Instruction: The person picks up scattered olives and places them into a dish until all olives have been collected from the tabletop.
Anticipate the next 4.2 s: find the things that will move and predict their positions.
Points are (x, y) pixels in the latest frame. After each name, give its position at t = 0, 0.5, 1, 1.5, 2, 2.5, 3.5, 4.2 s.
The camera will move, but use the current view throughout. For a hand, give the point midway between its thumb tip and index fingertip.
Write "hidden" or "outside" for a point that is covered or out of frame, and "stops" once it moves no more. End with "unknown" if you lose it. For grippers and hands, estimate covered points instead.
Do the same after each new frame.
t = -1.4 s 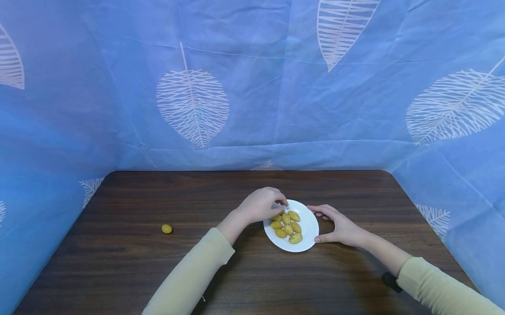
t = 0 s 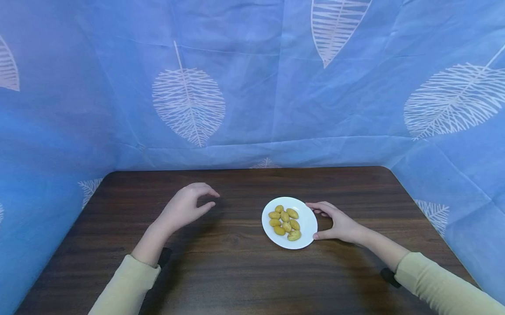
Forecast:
yellow-green olive: (165, 228) (165, 228) (165, 228) (165, 228) (165, 228) (173, 224) (217, 215) (246, 212)
left hand: (223, 200) (196, 210) (181, 221) (175, 227) (174, 230) (182, 226) (227, 217) (256, 214)

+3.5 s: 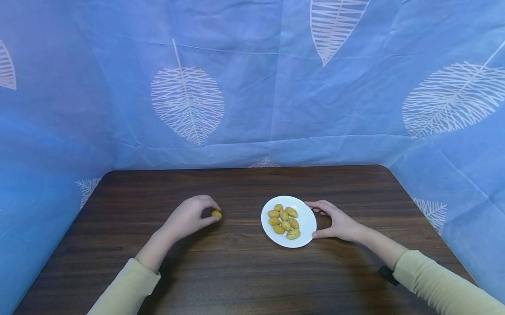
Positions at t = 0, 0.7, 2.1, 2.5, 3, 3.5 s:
yellow-green olive: (216, 214) (246, 211) (299, 215) (302, 221) stops
left hand: (226, 216) (255, 213) (308, 217) stops

